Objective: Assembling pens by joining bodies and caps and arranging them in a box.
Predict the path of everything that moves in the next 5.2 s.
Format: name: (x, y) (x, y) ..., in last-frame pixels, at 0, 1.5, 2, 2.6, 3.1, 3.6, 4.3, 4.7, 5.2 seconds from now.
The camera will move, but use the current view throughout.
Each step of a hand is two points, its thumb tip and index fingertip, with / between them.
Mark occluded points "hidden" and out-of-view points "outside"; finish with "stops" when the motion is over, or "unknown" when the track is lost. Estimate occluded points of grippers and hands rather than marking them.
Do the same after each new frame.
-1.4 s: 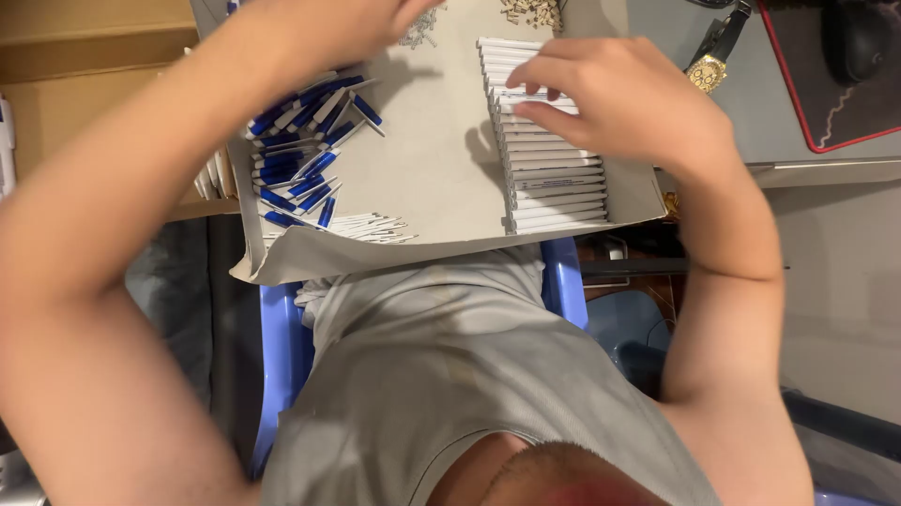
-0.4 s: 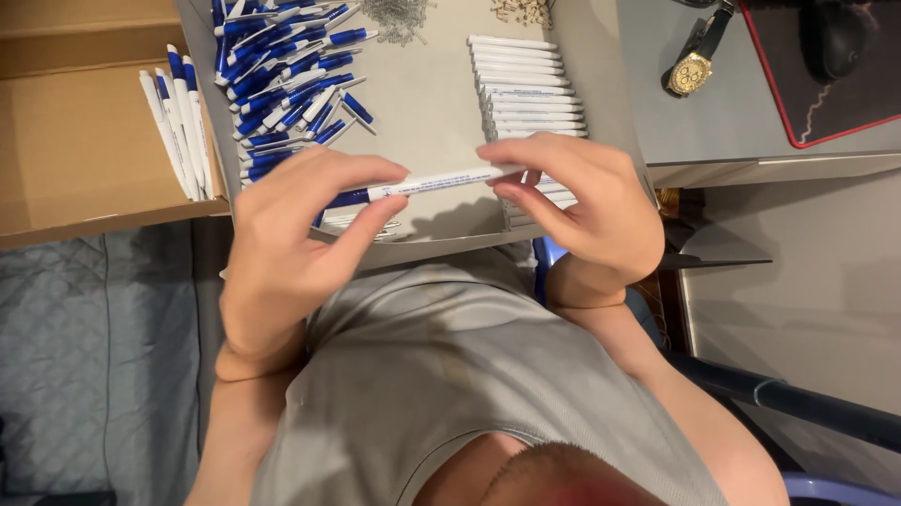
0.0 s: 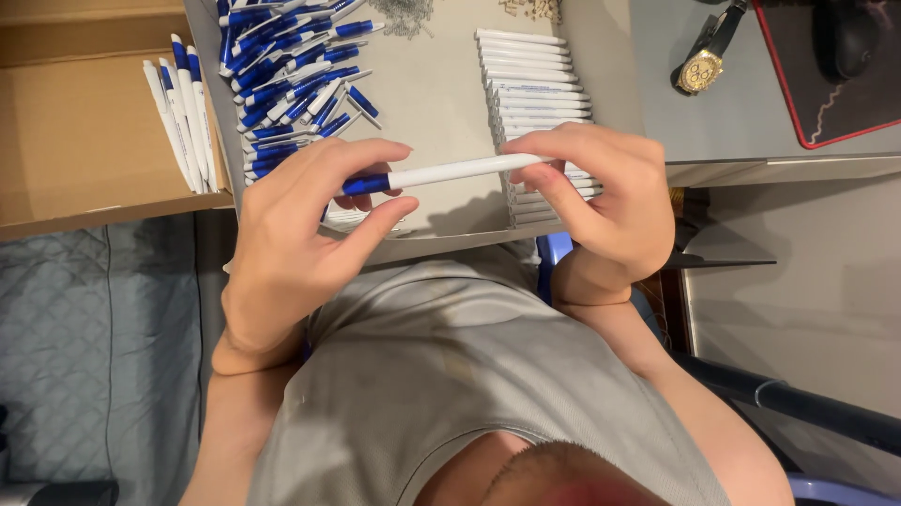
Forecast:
white pen barrel: (465, 169) (483, 170) (487, 162) stops
blue pen cap with white clip: (366, 184) (389, 185) (392, 186) (389, 179) (397, 178) (399, 179) (399, 193) (405, 194) (399, 176)
left hand: (410, 193)/(401, 161) (400, 193)/(398, 178) (399, 194)/(394, 196) (398, 184)/(405, 168) (409, 193)/(400, 161) (402, 188)/(397, 174) (402, 197)/(397, 221) (402, 195)/(404, 189) (403, 190)/(395, 163)
right hand: (529, 156)/(511, 160) (563, 142)/(555, 186) (549, 146)/(533, 160) (544, 147)/(540, 154) (570, 135)/(565, 183) (561, 137)/(559, 184) (536, 153)/(539, 157) (541, 152)/(543, 155) (559, 149)/(555, 180)

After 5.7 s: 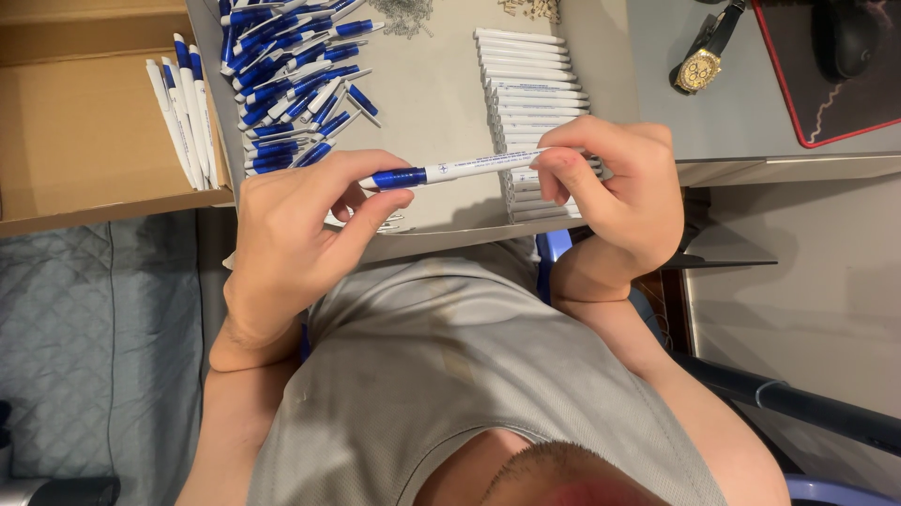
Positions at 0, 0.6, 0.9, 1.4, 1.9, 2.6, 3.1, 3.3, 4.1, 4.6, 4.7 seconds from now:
left hand: (404, 189)/(398, 175) (397, 187)/(394, 206) (400, 189)/(396, 209) (409, 191)/(396, 161) (409, 193)/(403, 178) (405, 192)/(394, 197) (414, 191)/(408, 152) (406, 186)/(399, 157) (406, 185)/(399, 182) (410, 193)/(400, 214) (412, 195)/(395, 228)
right hand: (555, 144)/(548, 174) (531, 153)/(536, 155) (533, 153)/(537, 154) (552, 149)/(546, 176) (547, 147)/(542, 170) (532, 154)/(536, 152) (540, 149)/(538, 158) (549, 145)/(541, 167) (544, 147)/(536, 166) (530, 158)/(536, 154) (530, 159)/(537, 153)

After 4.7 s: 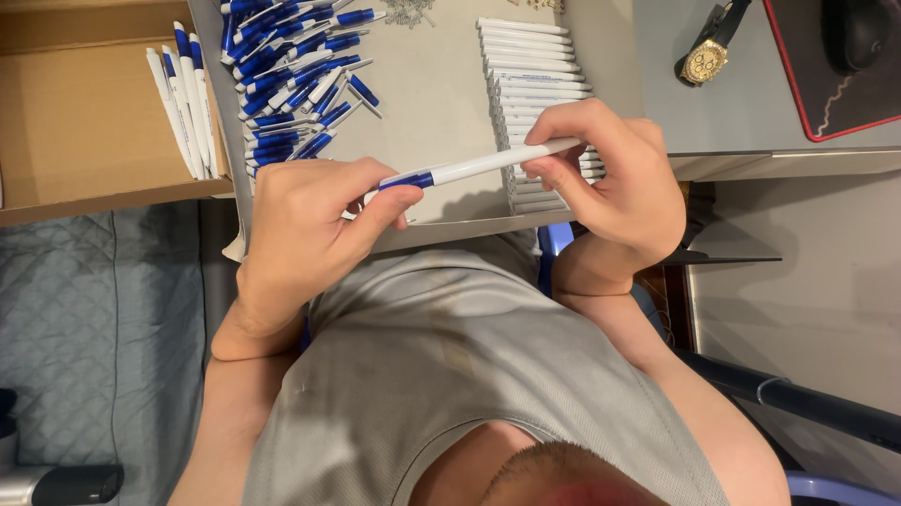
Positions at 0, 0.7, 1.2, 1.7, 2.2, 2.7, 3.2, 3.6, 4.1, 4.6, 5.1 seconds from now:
white pen barrel: (503, 159) (491, 166) (482, 163) (479, 160) (468, 163) (450, 173) (456, 166) (475, 168) (515, 175) (530, 170) (527, 172)
blue pen cap with white clip: (405, 181) (415, 180) (415, 176) (407, 177) (408, 178) (404, 183) (408, 166) (389, 164) (350, 162) (302, 152) (285, 167)
thin white ink refill: hidden hidden hidden hidden hidden hidden (435, 164) (429, 165) (413, 164) (379, 156) (347, 182)
left hand: (413, 187)/(396, 221) (437, 185)/(443, 173) (432, 179)/(440, 169) (423, 176)/(426, 170) (423, 173)/(423, 170) (418, 171)/(419, 174) (416, 163)/(416, 165) (383, 156)/(388, 162) (341, 156)/(350, 168) (299, 148)/(305, 158) (283, 171)/(285, 165)
right hand: (533, 152)/(539, 146) (502, 172)/(499, 152) (509, 160)/(495, 156) (505, 147)/(491, 139) (497, 152)/(473, 144) (487, 166)/(444, 159) (482, 153)/(449, 154) (474, 154)/(468, 161) (480, 151)/(476, 163) (495, 143)/(491, 159) (490, 149)/(488, 162)

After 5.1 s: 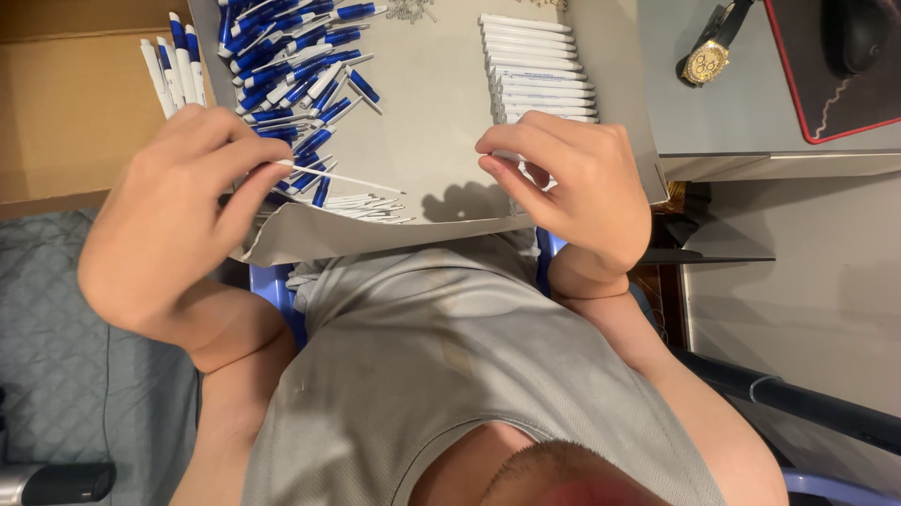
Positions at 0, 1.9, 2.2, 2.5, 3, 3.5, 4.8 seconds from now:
blue pen cap with white clip: (283, 163) (264, 146) (266, 147) (263, 149) (258, 139) (330, 141) (439, 138)
left hand: (281, 167)/(283, 161) (256, 149)/(267, 145) (260, 150)/(271, 146) (259, 153)/(269, 149) (250, 151)/(271, 128) (281, 153)/(328, 130) (386, 117)/(410, 123)

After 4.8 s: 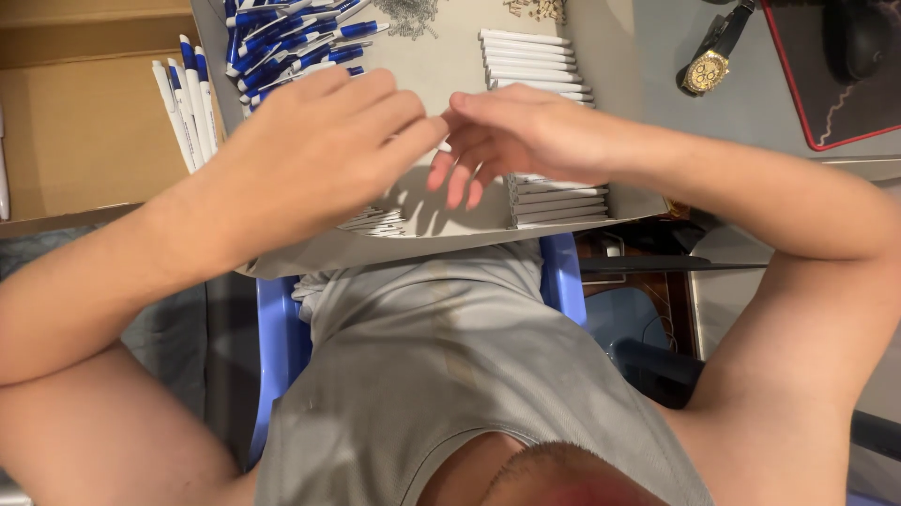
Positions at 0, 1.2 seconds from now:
right hand: (448, 102)/(429, 179) (448, 171)/(421, 184)

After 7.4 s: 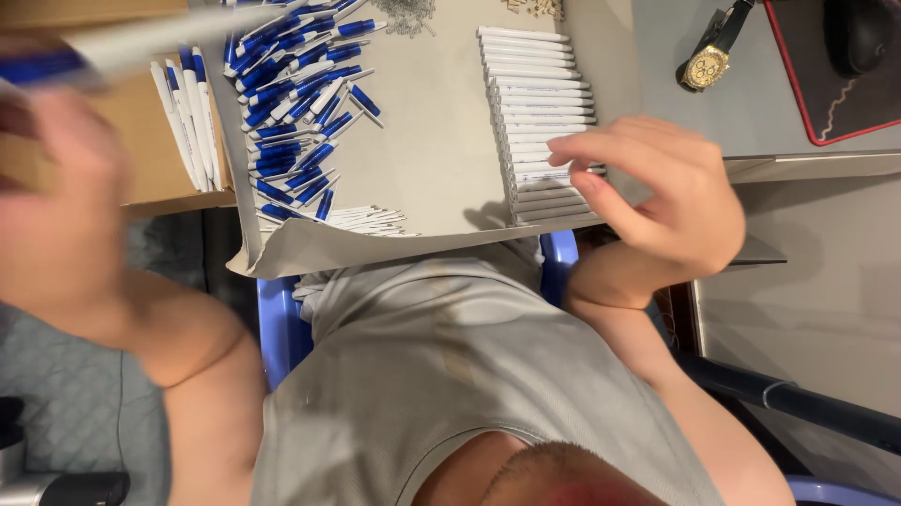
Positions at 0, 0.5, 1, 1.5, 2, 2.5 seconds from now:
blue pen cap with white clip: hidden (345, 174) (388, 169) (407, 170) stops
white pen barrel: hidden (453, 153) (491, 163) (501, 160) (494, 166) (495, 164)
right hand: (580, 165)/(559, 153) (551, 154)/(545, 107) (535, 167)/(532, 161) (571, 142)/(559, 177) (567, 152)/(566, 191) (567, 152)/(567, 187)

